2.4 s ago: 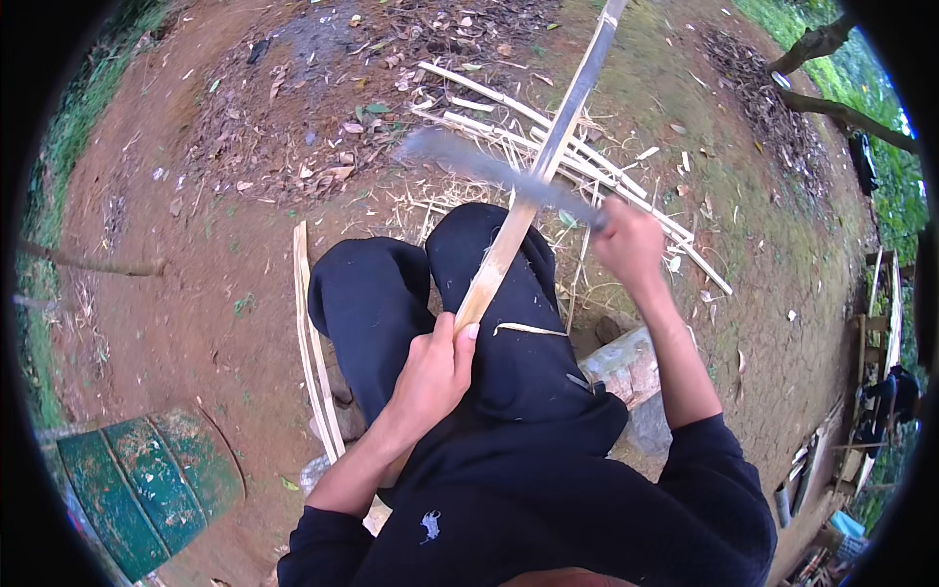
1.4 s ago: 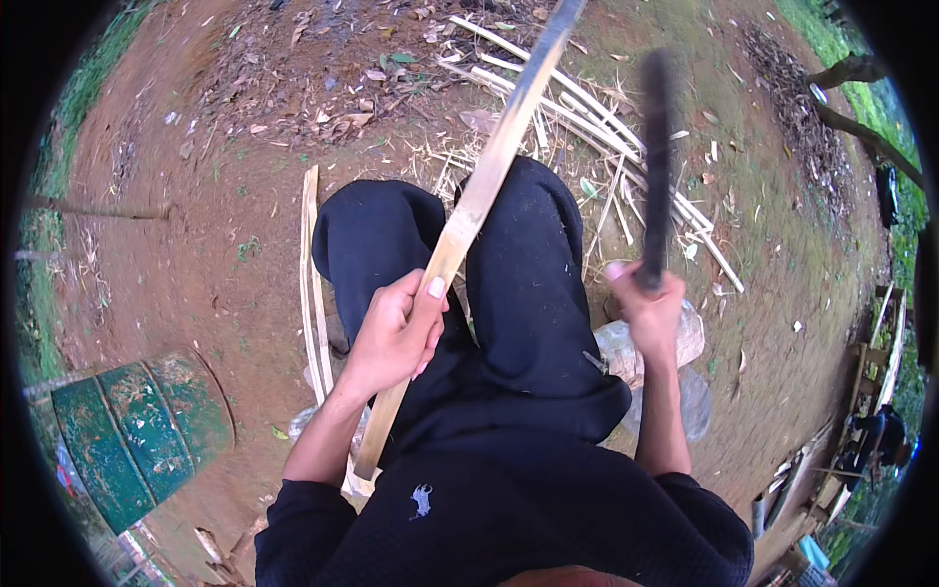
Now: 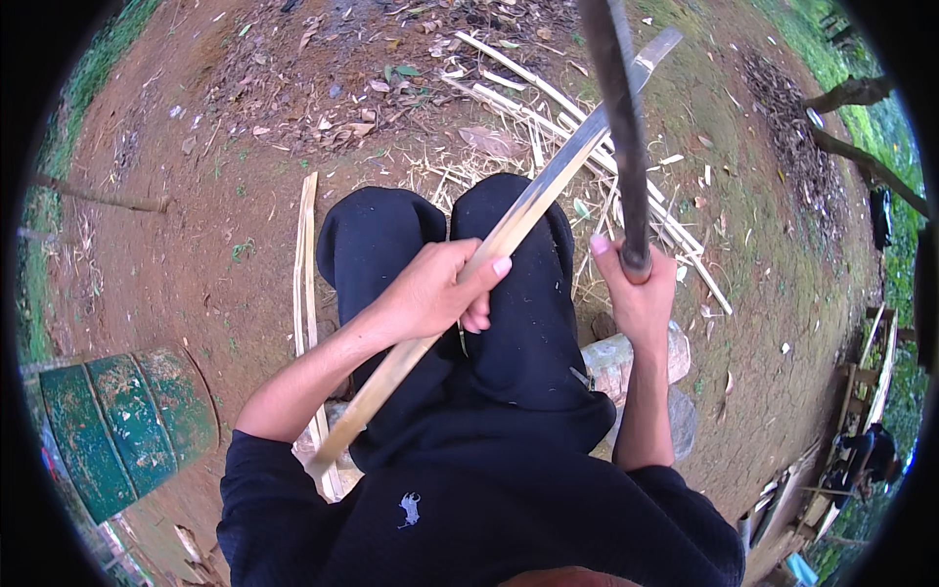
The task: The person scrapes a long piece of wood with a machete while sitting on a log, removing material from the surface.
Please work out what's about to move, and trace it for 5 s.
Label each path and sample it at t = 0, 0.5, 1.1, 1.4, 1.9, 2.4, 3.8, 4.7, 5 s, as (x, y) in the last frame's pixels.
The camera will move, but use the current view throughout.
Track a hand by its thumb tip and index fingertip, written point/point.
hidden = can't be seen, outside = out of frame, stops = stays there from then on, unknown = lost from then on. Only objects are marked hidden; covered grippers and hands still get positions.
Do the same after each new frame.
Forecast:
machete: (625, 132) (473, 242) (480, 238) (536, 171) (497, 222) (499, 224) (562, 131) (623, 114) (587, 116)
long bamboo strip with a dark patch: (499, 247) (512, 251) (499, 250) (511, 243) (506, 246) (506, 247) (505, 243) (511, 252) (519, 266)
left hand: (510, 259)/(495, 283) (512, 277)/(515, 275) (515, 261)/(509, 273) (515, 265)/(498, 282) (509, 257)/(514, 253) (508, 255)/(515, 248) (506, 262)/(483, 282) (502, 230)/(475, 258) (513, 240)/(482, 246)
right hand: (596, 242)/(603, 256) (573, 270)/(579, 263) (590, 249)/(595, 257) (614, 221)/(623, 231) (595, 239)/(601, 232) (597, 232)/(606, 227) (620, 203)/(627, 213) (557, 177)/(567, 191) (541, 185)/(556, 209)

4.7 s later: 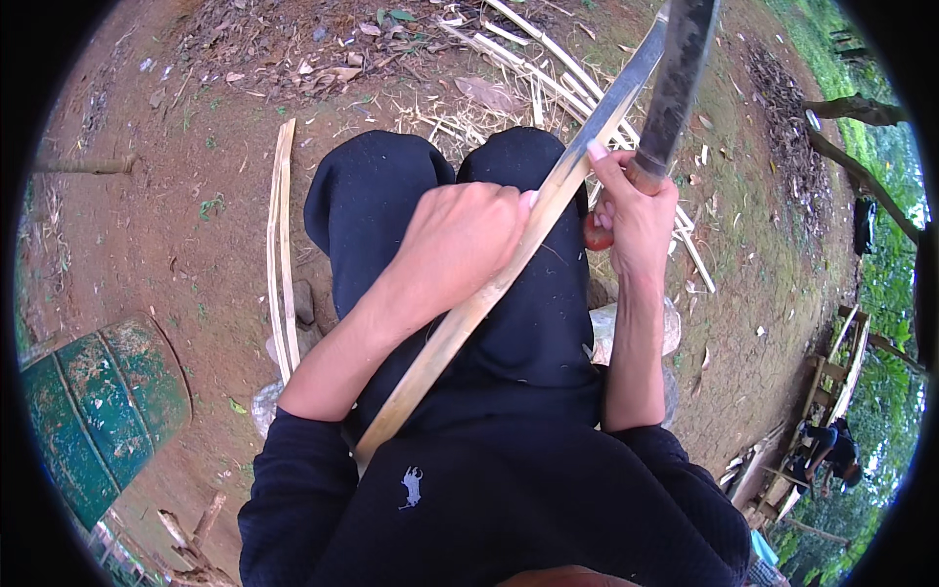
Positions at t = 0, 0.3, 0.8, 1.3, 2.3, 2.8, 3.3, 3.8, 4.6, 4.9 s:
machete: (675, 95) (635, 89) (629, 109) (626, 106) (629, 101) (631, 93) (489, 209) (597, 98) (633, 86) (529, 149)
left hand: (534, 198)/(496, 227) (553, 213)/(512, 215) (66, 266)/(113, 121) (65, 293)/(105, 138) (107, 237)/(220, 78) (550, 276)/(515, 277) (535, 260)/(522, 259) (529, 258)/(504, 272) (534, 255)/(503, 265) (532, 261)/(499, 273)
right hand: (595, 147)/(601, 163) (577, 153)/(585, 180) (572, 157)/(583, 178) (573, 154)/(585, 189) (576, 157)/(586, 183) (593, 175)/(601, 212) (600, 246)/(614, 236) (654, 185)/(664, 194) (667, 174)/(673, 186) (629, 189)/(638, 195)

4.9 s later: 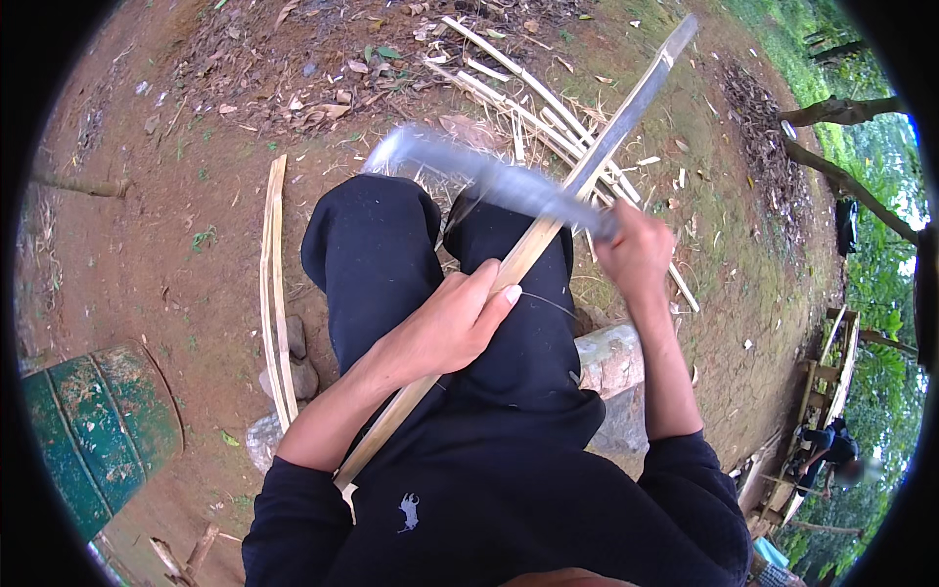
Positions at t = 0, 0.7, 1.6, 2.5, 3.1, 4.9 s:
machete: (511, 185) (499, 233) (495, 212) (588, 141) (480, 229) (698, 166)
long bamboo strip with a dark patch: (522, 255) (525, 244) (528, 247) (516, 247) (532, 236) (554, 269)
left hand: (516, 291)/(485, 304) (520, 280)/(504, 284) (521, 289)/(499, 302) (510, 280)/(482, 292) (511, 276)/(502, 305) (473, 361)/(475, 370)
right hand: (607, 218)/(615, 223) (595, 244)/(608, 237) (598, 248)/(608, 249) (646, 190)/(653, 195) (588, 264)/(594, 257) (622, 220)/(610, 228)

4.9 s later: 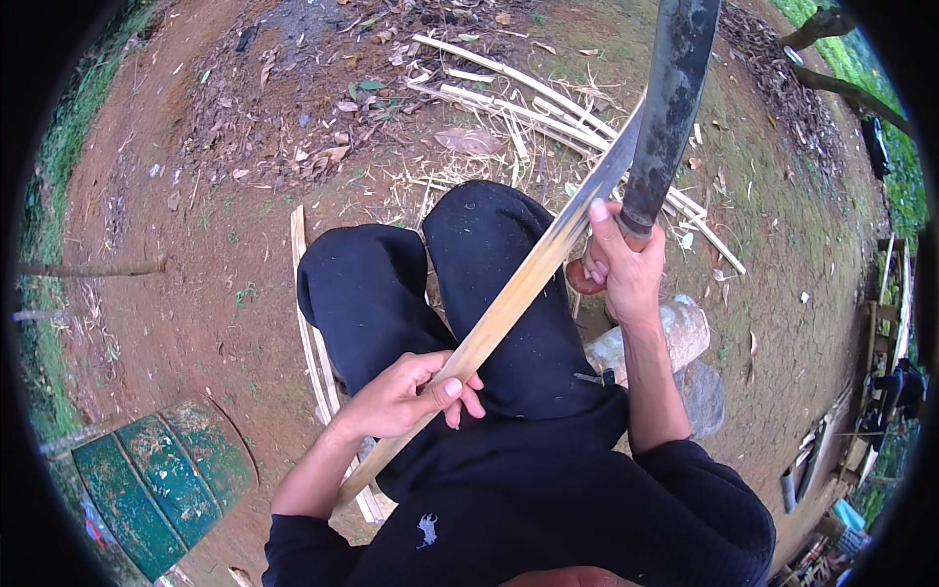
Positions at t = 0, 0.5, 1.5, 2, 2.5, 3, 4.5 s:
machete: (668, 120) (670, 123) (477, 213) (453, 238) (632, 63) (455, 248) (454, 251)
long bamboo strip with a dark patch: (531, 276) (526, 269) (499, 249) (495, 243) (488, 247) (504, 238) (509, 229)
left hand: (464, 381)/(476, 387) (508, 321)/(511, 335) (496, 274)/(497, 296) (493, 267)/(504, 299) (486, 275)/(493, 302) (494, 279)/(494, 298) (489, 286)/(492, 312)
right hand: (595, 206)/(588, 216) (589, 216)/(593, 244) (582, 215)/(592, 215) (574, 244)/(579, 238) (663, 152)/(670, 168) (574, 237)/(578, 223) (573, 256)/(583, 246)

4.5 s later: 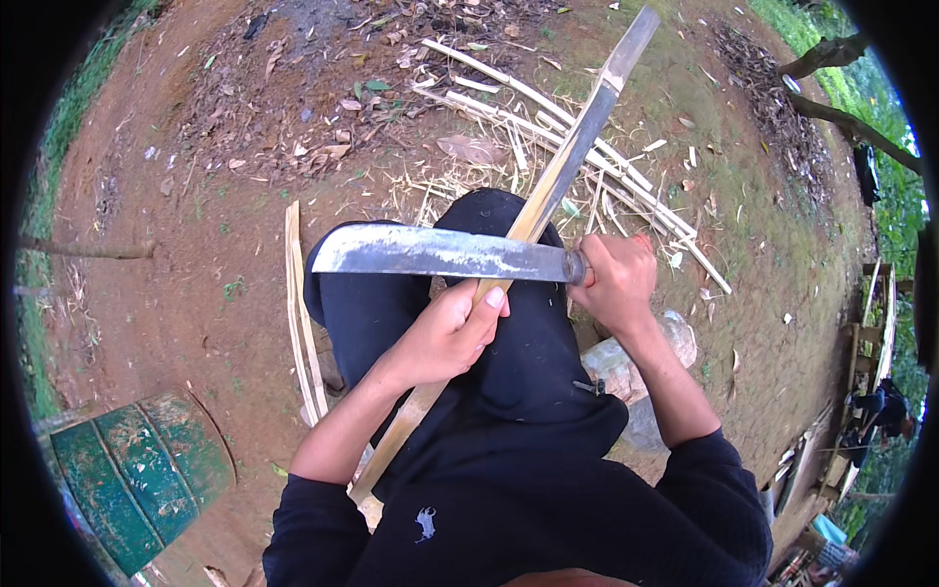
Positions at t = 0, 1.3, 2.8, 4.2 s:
machete: (462, 255) (451, 270) (477, 241) (511, 244)
long bamboo strip with a dark patch: (522, 238) (503, 242) (522, 253) (570, 228)
left hand: (501, 291)/(501, 317) (489, 283)/(501, 314) (510, 287)/(507, 307) (528, 289)/(529, 312)
right hand: (577, 267)/(589, 258) (556, 259)/(567, 259) (587, 243)/(591, 233) (603, 276)/(610, 278)

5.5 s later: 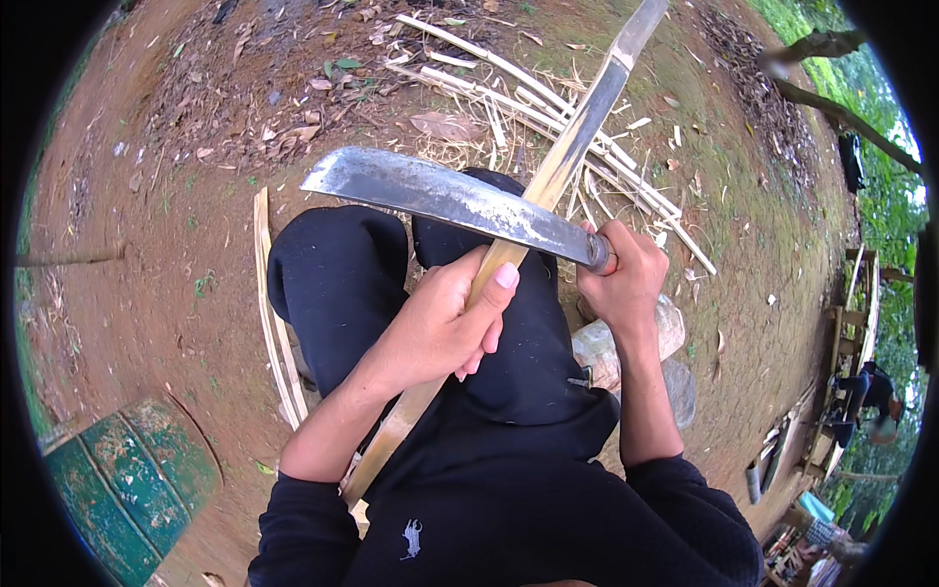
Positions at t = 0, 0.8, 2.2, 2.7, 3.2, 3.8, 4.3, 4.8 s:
machete: (472, 205) (475, 202) (467, 258) (709, 98) (464, 257) (707, 84) (646, 128) (579, 305)
long bamboo strip with a dark patch: (522, 227) (493, 243) (512, 219) (509, 229) (513, 223) (494, 230) (505, 227) (397, 214)
left hand: (513, 265)/(507, 300) (496, 259)/(485, 295) (494, 272)/(491, 301) (498, 272)/(488, 302) (499, 264)/(492, 302) (491, 258)/(486, 298) (490, 246)/(512, 266) (400, 198)/(427, 218)
right hand: (589, 233)/(602, 250) (600, 189)/(605, 193) (568, 220)/(583, 215) (689, 161)/(686, 174) (589, 238)/(600, 246) (689, 160)/(689, 175) (634, 199)/(639, 216) (618, 326)/(633, 328)

